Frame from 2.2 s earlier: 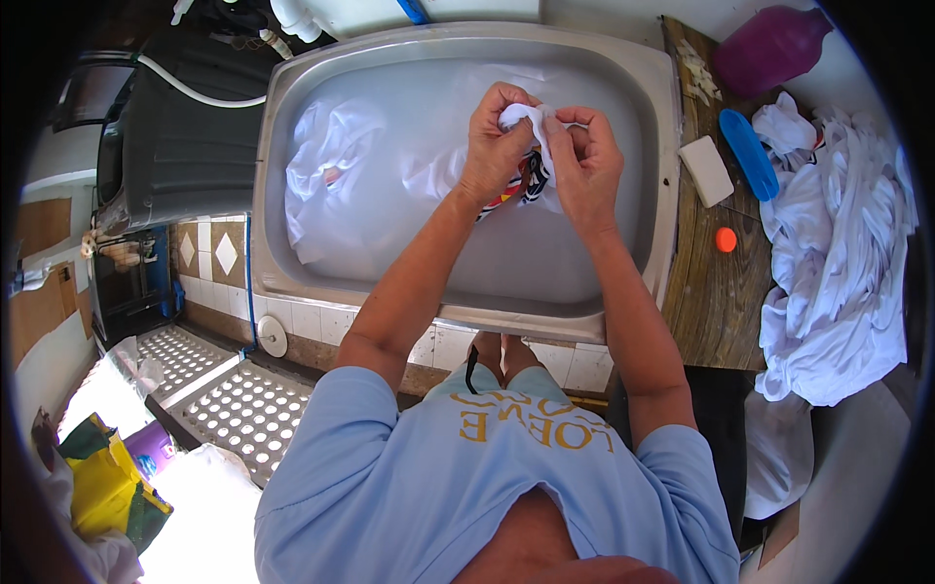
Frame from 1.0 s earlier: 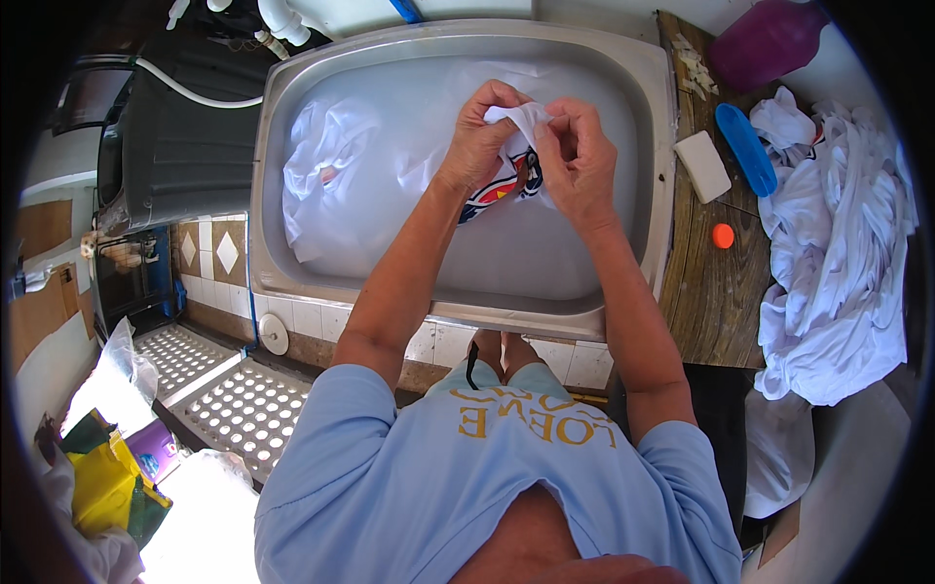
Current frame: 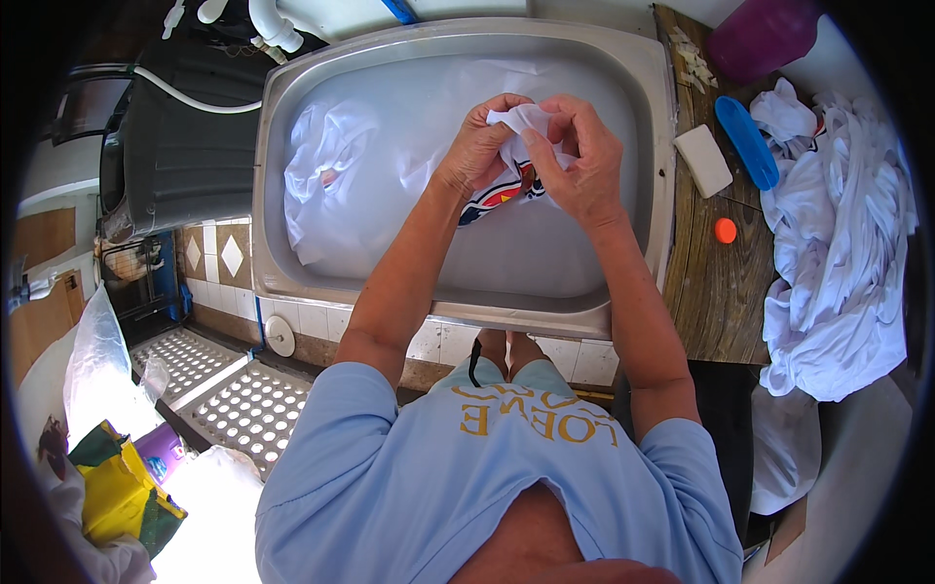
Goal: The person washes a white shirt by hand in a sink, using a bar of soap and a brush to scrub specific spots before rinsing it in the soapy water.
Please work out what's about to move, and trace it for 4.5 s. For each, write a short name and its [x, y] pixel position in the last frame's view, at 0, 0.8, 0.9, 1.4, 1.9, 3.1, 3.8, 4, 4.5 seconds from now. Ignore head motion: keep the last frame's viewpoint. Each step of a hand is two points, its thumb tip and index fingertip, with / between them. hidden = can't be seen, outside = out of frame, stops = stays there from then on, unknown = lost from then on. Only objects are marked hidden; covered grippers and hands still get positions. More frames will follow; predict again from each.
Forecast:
left hand: [524, 115]/[530, 107] [512, 102]/[516, 103] [509, 95]/[512, 101] [510, 92]/[513, 99] [515, 96]/[526, 97] [528, 88]/[535, 92] stops
right hand: [532, 135]/[545, 111] [577, 99]/[568, 108] [578, 95]/[569, 105] [573, 96]/[569, 104] [549, 112]/[548, 112] [560, 108]/[560, 98] [547, 120]/[555, 96] stops

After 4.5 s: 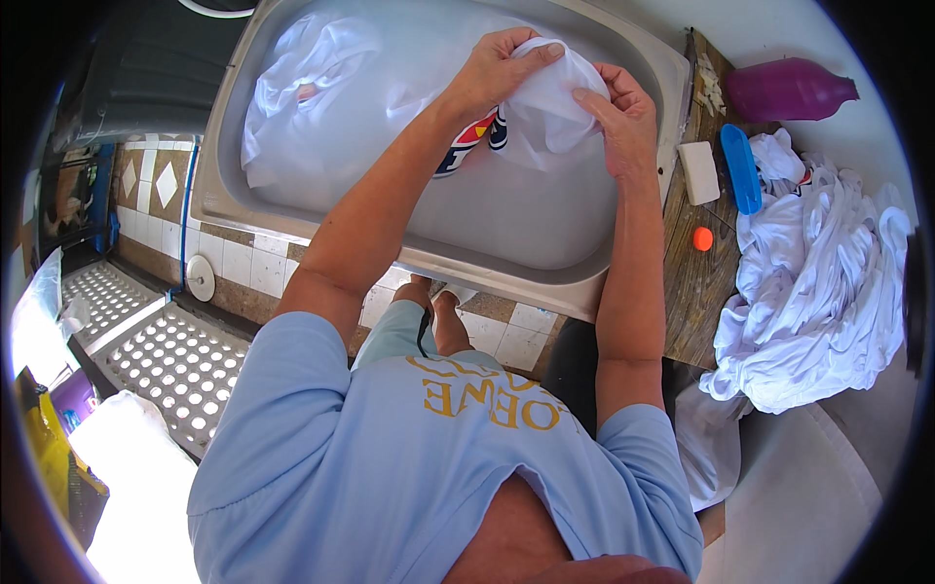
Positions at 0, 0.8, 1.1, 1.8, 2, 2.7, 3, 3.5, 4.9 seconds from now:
white shirt with Dickies logo: [532, 114] [525, 117] [520, 115] [485, 96] [507, 109] [518, 118] [526, 104] [496, 81] [511, 111]
left hand: [561, 51]/[562, 60] [548, 78]/[534, 74] [529, 84]/[518, 77] [588, 69]/[576, 69] [585, 66]/[574, 67] [550, 92]/[528, 91] [564, 63]/[561, 74] [605, 74]/[599, 74] [629, 126]/[615, 120]
right hand: [577, 92]/[582, 69] [570, 106]/[584, 103] [568, 94]/[576, 99] [577, 76]/[552, 65] [570, 77]/[551, 67] [566, 103]/[576, 100] [606, 78]/[580, 73] [602, 77]/[578, 65] [605, 82]/[577, 74]

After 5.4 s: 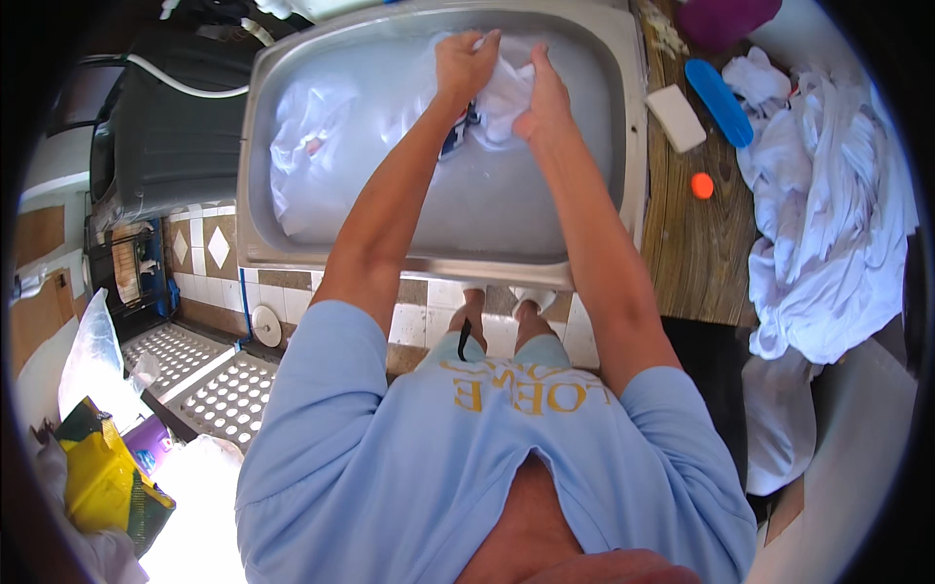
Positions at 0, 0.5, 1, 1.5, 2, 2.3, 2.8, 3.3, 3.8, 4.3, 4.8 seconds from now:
white shirt with Dickies logo: [489, 105] [473, 102] [472, 105] [460, 96] [455, 94] [455, 94] [447, 97] [439, 106] [462, 106] [515, 90] [474, 131]
left hand: [506, 37]/[499, 50] [439, 29]/[445, 69] [446, 47]/[452, 58] [441, 38]/[449, 36] [444, 42]/[442, 36] [457, 50]/[443, 35] [455, 42]/[449, 39] [453, 43]/[452, 37] [453, 45]/[452, 37] [485, 91]/[476, 94] [406, 140]/[390, 135]
right hand: [549, 45]/[515, 58] [532, 33]/[518, 43] [514, 49]/[519, 48] [493, 25]/[498, 21] [480, 12]/[484, 8] [466, 24]/[473, 20] [462, 88]/[436, 74] [458, 98]/[430, 84] [510, 65]/[503, 56] outside [605, 121]/[617, 113]

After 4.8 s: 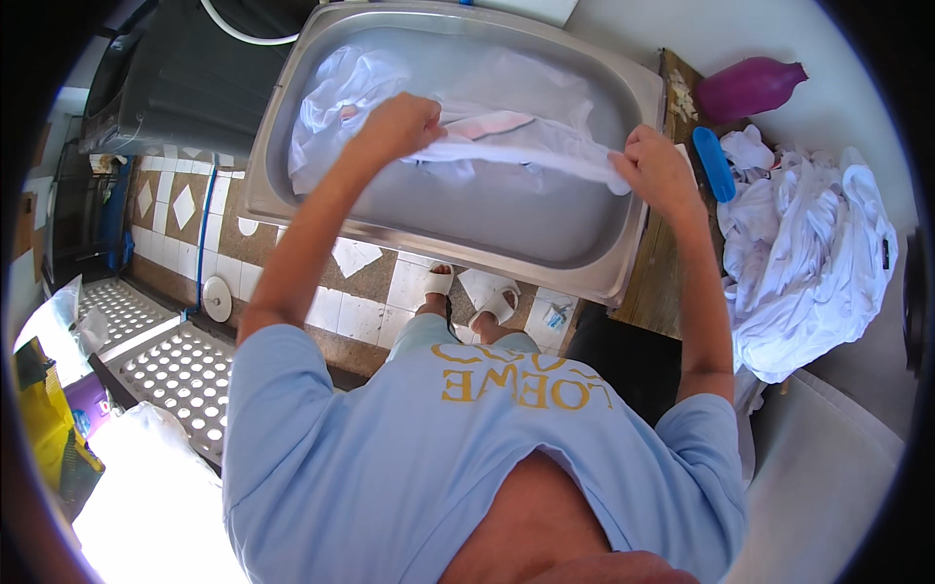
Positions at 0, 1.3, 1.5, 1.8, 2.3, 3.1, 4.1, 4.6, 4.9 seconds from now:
white shirt with Dickies logo: [511, 140] [500, 100] [504, 85] [501, 84] [507, 75] [509, 124] [550, 123] [534, 123] [524, 132]
left hand: [445, 133]/[428, 124] outside/[395, 12] outside outside outside [498, 116]/[493, 94] [528, 130]/[549, 114] [515, 118]/[537, 111] [512, 109]/[527, 110]
right hand: [622, 159]/[632, 155] [677, 69]/[655, 69] [674, 46]/[656, 51] [687, 50]/[670, 56] [736, 34]/[703, 16] [529, 127]/[545, 106] [607, 66]/[595, 60] [608, 91]/[607, 72] [559, 99]/[548, 93]

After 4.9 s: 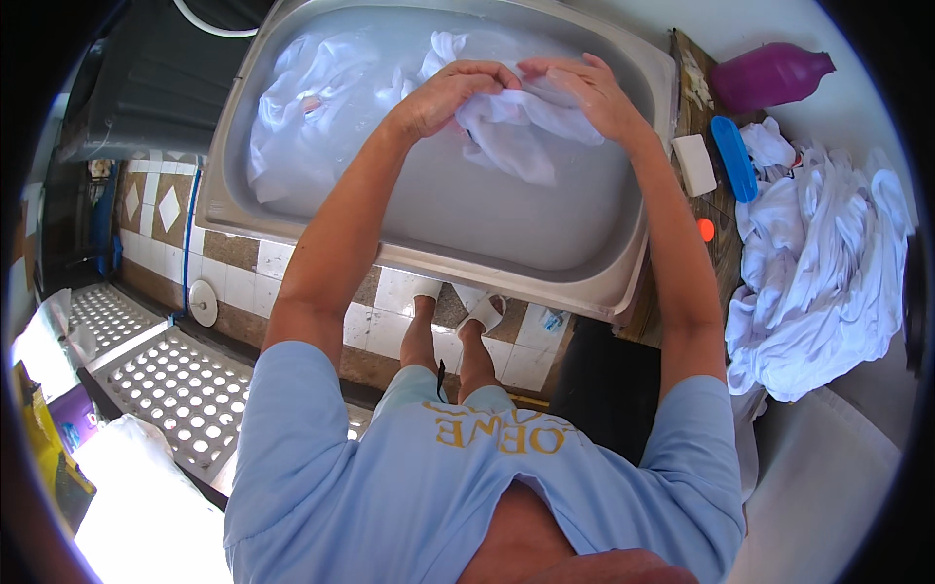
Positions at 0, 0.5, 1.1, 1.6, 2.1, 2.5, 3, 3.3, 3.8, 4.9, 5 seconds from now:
white shirt with Dickies logo: [511, 117] [499, 108] [515, 96] [504, 99] [513, 107] [501, 92] [513, 108] [514, 105] [517, 102] [528, 112] [531, 108]
white bar of soap: [694, 165] [694, 165] [694, 165] [694, 165] [694, 165] [694, 165] [676, 149] [678, 142] [593, 81] [647, 80] [664, 94]
left hand: [496, 89]/[515, 91] [478, 47]/[493, 55] [478, 51]/[483, 70] [488, 52]/[497, 60] [506, 73]/[495, 68] [483, 86]/[498, 90] [500, 105]/[508, 90] [506, 109]/[514, 94] [505, 100]/[516, 90] [507, 101]/[528, 99] [508, 101]/[529, 98]
right hand: [552, 77]/[540, 71] [552, 129]/[549, 122] [615, 42]/[604, 29] [587, 70]/[561, 37] [553, 85]/[549, 76] [504, 148]/[495, 117] [668, 146]/[687, 120] [679, 145]/[683, 116] [593, 89]/[593, 63] [620, 69]/[646, 61] [641, 78]/[666, 72]

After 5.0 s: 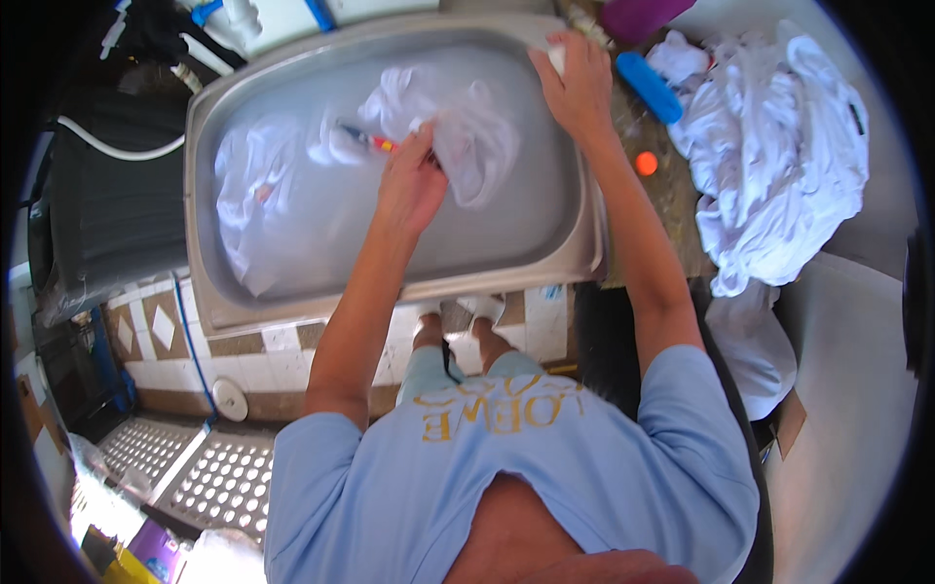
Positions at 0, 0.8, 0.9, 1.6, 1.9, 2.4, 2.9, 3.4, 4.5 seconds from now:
white shirt with Dickies logo: [447, 126] [451, 147] [469, 151] [554, 190] [548, 185] [544, 182] stops
white bar of soap: [557, 60] [604, 99] stops
left hand: [425, 128]/[442, 117] [453, 144]/[465, 136] [465, 141]/[480, 134] [618, 168]/[622, 166] [611, 170]/[618, 167] [612, 175]/[612, 164] [611, 172]/[612, 162] stops
right hand: [531, 54]/[552, 37] [479, 109]/[476, 125] [513, 117]/[513, 124] [639, 198]/[645, 188] [631, 200]/[635, 189] [624, 199]/[629, 187] stops

